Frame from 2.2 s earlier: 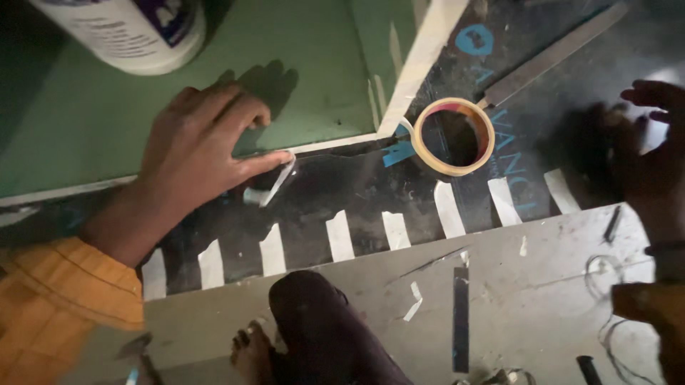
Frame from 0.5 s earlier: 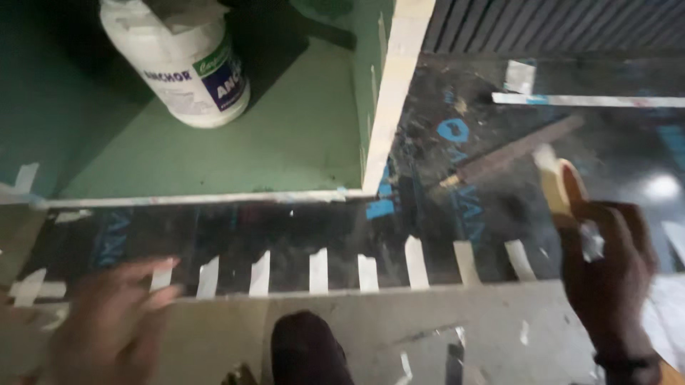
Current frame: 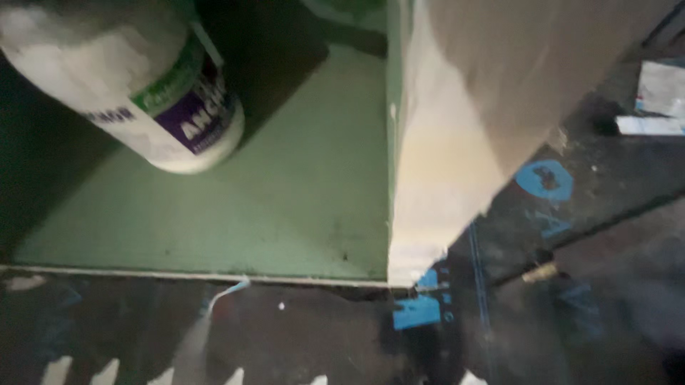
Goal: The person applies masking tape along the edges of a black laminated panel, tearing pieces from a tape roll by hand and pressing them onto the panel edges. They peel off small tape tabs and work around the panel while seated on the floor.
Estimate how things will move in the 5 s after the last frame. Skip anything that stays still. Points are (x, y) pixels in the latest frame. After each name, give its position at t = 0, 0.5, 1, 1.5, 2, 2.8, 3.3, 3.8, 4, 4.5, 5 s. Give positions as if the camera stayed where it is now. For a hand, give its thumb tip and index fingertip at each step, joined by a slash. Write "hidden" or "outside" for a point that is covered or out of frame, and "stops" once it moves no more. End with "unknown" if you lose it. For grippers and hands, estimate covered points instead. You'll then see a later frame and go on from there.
masking tape roll: outside (663, 301) (459, 352) (499, 279) (489, 264) (487, 241) (483, 213) (468, 196) (469, 185) (466, 176) (476, 178)
right hand: (608, 293)/(617, 284) (684, 373)/outside outside (455, 295)/(470, 274) (440, 283)/(454, 268) (440, 269)/(454, 246) (447, 244)/(461, 213) (451, 235)/(447, 201) (464, 226)/(456, 195) (456, 236)/(449, 198) (451, 213)/(453, 165)

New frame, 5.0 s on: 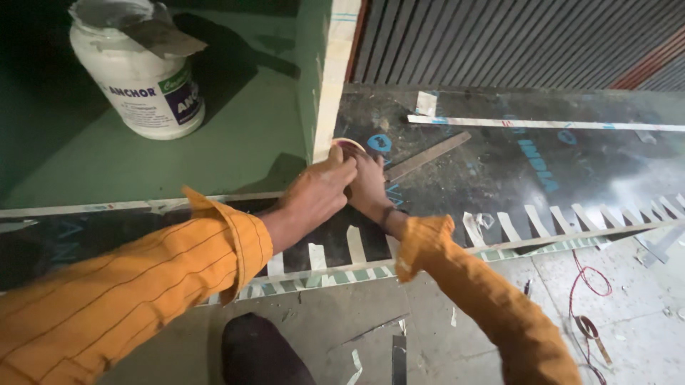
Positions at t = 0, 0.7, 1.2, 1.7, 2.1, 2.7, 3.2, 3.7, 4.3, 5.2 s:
masking tape roll: (347, 152) (359, 127) (358, 137) (363, 136) (371, 136) (377, 145) (376, 145) hidden hidden hidden
left hand: (324, 193)/(323, 185) (333, 197)/(338, 197) (294, 201)/(280, 163) (245, 197)/(257, 194) (241, 194)/(252, 194) (205, 200)/(217, 197) (195, 201)/(213, 198) (134, 204)/(148, 203) (129, 214)/(133, 205) (83, 216)/(90, 204)
right hand: (336, 175)/(334, 145) (357, 134)/(364, 130) (350, 148)/(357, 134) (351, 146)/(357, 126) (361, 142)/(365, 136) (369, 148)/(372, 143) (367, 150)/(368, 142) (380, 153)/(383, 148) (380, 160)/(389, 148) (380, 155)/(391, 145)

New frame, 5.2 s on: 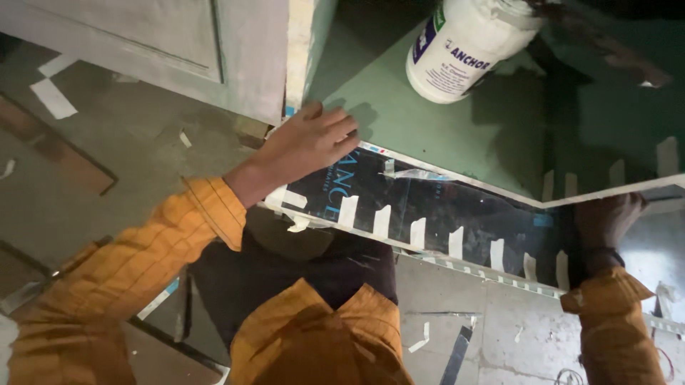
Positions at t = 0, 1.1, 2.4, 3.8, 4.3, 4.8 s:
masking tape roll: hidden (399, 219) (284, 160) (272, 99) (263, 108) (262, 177)
left hand: (335, 140)/(347, 133) (309, 198)/(315, 181) (278, 196)/(287, 178) (292, 133)/(273, 128) (289, 145)/(274, 129) (287, 212)/(286, 189)
right hand: (580, 180)/(598, 175) (393, 258)/(401, 243) (336, 188)/(337, 172) (326, 143)/(340, 151) (312, 134)/(336, 135) (298, 194)/(301, 177)

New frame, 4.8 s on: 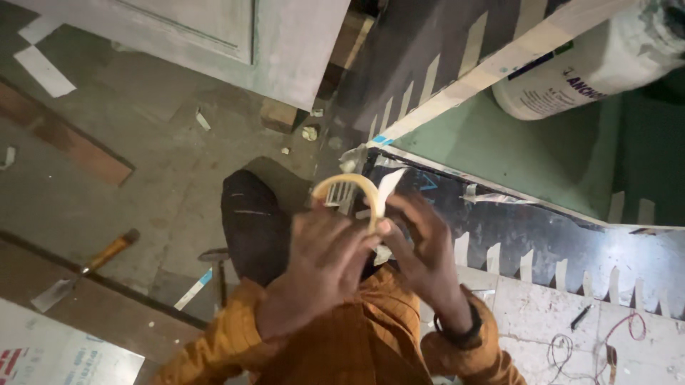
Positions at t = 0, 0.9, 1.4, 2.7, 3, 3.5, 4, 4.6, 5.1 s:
masking tape roll: (346, 204) (420, 188) (436, 190) (422, 181) (422, 182) (421, 183) (452, 200) (489, 222) (550, 255)
left hand: (373, 242)/(375, 220) (361, 162)/(353, 160) (353, 136)/(351, 134) (373, 128)/(367, 120) (379, 114)/(369, 111) (392, 164)/(380, 95) (387, 160)/(378, 86) (398, 164)/(384, 72) (365, 147)/(360, 72)
right hand: (382, 222)/(380, 200) (396, 200)/(409, 202) (401, 177)/(421, 203) (401, 164)/(423, 196) (399, 164)/(422, 194) (402, 165)/(422, 190) (403, 158)/(403, 181) (505, 214)/(498, 240) (558, 265)/(551, 281)

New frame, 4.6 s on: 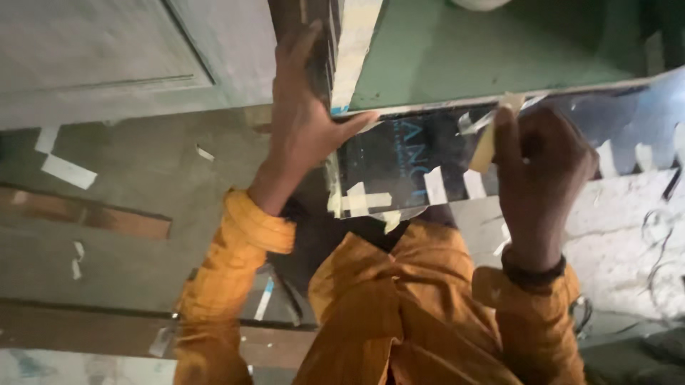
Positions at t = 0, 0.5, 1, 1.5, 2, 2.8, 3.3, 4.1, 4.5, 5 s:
masking tape roll: (495, 134) (593, 135) (561, 139) (562, 140) (632, 124) (637, 115) (634, 115) (576, 111) (535, 120) (553, 114)
left hand: (375, 116)/(310, 30) (332, 115)/(285, 43) (340, 107)/(299, 81) (345, 110)/(274, 62) (266, 220)/(248, 215) (530, 157)/(558, 75) (541, 91)/(551, 41) (525, 93)/(522, 49) (542, 118)/(520, 106) (524, 101)/(504, 103)
right hand: (508, 118)/(512, 149) (606, 144)/(604, 163) (540, 148)/(561, 153) (540, 159)/(564, 149) (612, 144)/(626, 147) (610, 124)/(626, 130) (609, 125)/(626, 127) (569, 143)/(582, 110) (521, 151)/(525, 123) (542, 141)/(561, 107)

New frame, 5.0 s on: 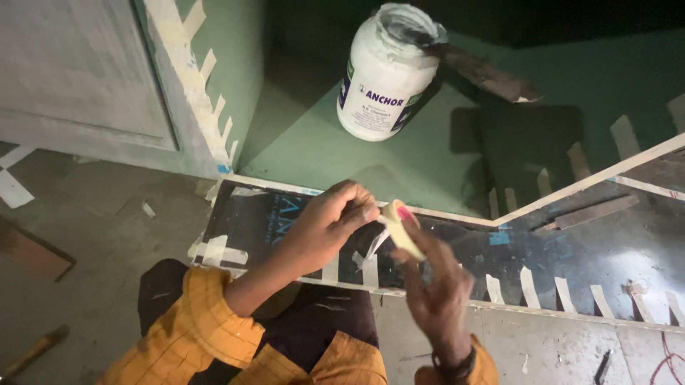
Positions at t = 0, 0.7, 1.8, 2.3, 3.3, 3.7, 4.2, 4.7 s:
masking tape roll: (404, 229) (421, 201) (390, 192) (392, 148) (388, 175) (391, 173) (387, 160) hidden
left hand: (374, 209)/(366, 211) (381, 201)/(367, 191) (356, 203)/(347, 205) (368, 206)/(350, 197) (356, 207)/(372, 200) (362, 205)/(373, 201) (366, 210)/(375, 200) (364, 211)/(367, 202)
right hand: (396, 251)/(409, 224) (414, 214)/(413, 189) (379, 201)/(383, 185) (374, 198)/(370, 193) (383, 191)/(396, 178) (380, 185)/(394, 169) (379, 173)/(399, 170) (385, 176)/(393, 178)

